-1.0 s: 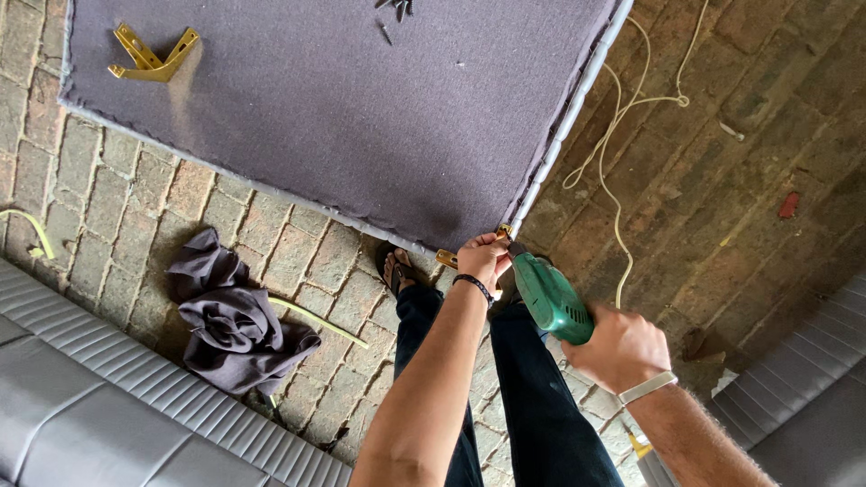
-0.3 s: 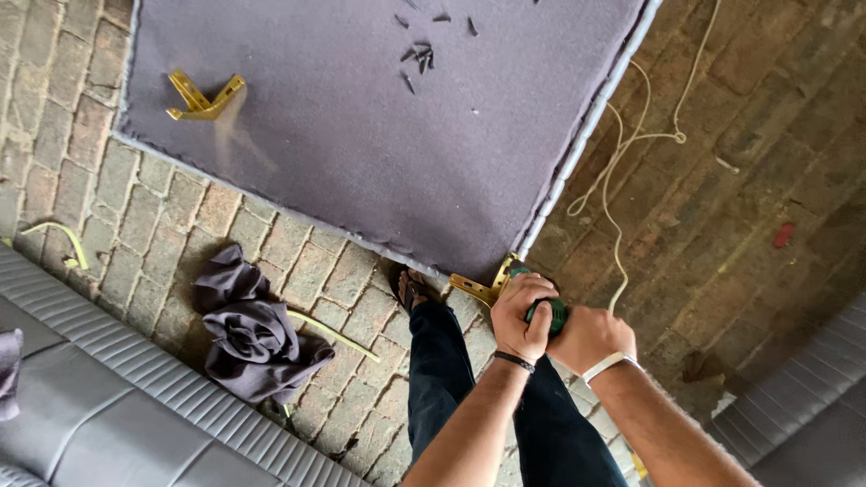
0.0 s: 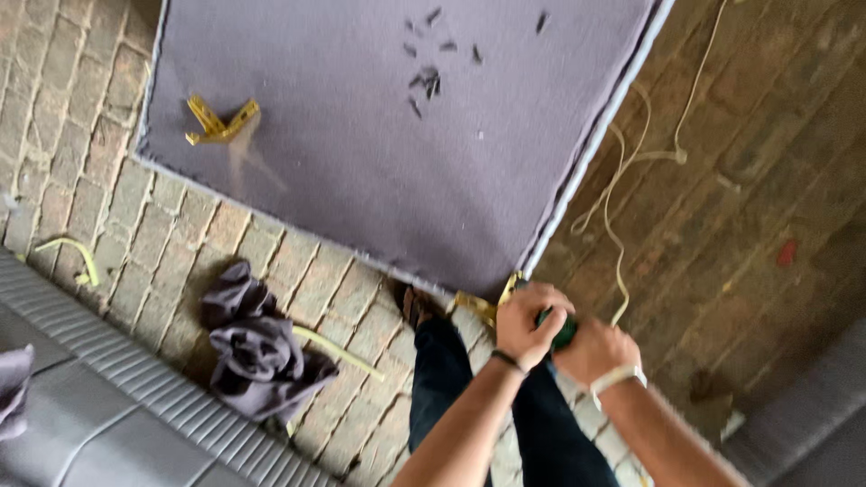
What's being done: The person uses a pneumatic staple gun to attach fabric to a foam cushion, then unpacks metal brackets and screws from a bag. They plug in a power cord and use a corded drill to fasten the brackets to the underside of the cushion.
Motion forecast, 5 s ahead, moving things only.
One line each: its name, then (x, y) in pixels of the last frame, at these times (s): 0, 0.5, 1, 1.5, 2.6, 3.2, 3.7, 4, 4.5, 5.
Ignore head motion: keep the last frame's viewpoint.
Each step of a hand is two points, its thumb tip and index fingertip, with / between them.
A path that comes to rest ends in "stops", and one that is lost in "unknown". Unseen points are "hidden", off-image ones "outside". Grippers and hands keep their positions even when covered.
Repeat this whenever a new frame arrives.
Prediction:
green corded drill: (555, 326) (546, 268) (536, 290) (541, 324) (544, 339) (508, 354) (494, 355) (492, 356) (483, 342) (483, 334)
left hand: (556, 299)/(564, 299) (435, 108)/(411, 103) (438, 128)/(437, 130) (455, 238)/(459, 236) (460, 283)/(470, 284) (455, 309)/(466, 304) (454, 318)/(459, 297) (480, 323)/(493, 335) (472, 312)/(489, 318) (460, 293)/(463, 323)
right hand: (558, 337)/(573, 332) (553, 307)/(567, 295) (541, 328)/(554, 317) (555, 370)/(568, 355) (557, 383)/(572, 378) (529, 393)/(535, 370) (510, 389)/(525, 378) (500, 381)/(515, 374) (495, 365)/(507, 357) (503, 365)/(513, 355)

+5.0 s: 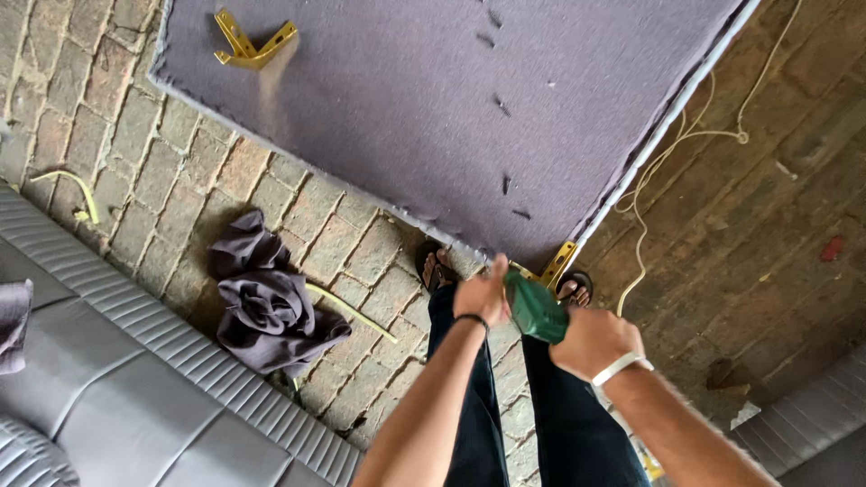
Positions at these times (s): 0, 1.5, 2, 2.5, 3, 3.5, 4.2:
green corded drill: (536, 308) (594, 313) (583, 317) (578, 320) (579, 306) (573, 384) (333, 421)
black screw: (522, 214) (532, 280) hidden hidden hidden hidden hidden
left hand: (503, 263)/(501, 294) (504, 280)/(537, 279) (539, 274)/(547, 263) (573, 301)/(581, 298) (576, 289)/(587, 285) (547, 303)/(566, 310) (254, 354)/(300, 327)
right hand: (558, 342)/(567, 333) (626, 356)/(634, 349) (607, 357)/(621, 349) (593, 328)/(609, 323) (599, 319)/(610, 310) (621, 458)/(628, 386) outside

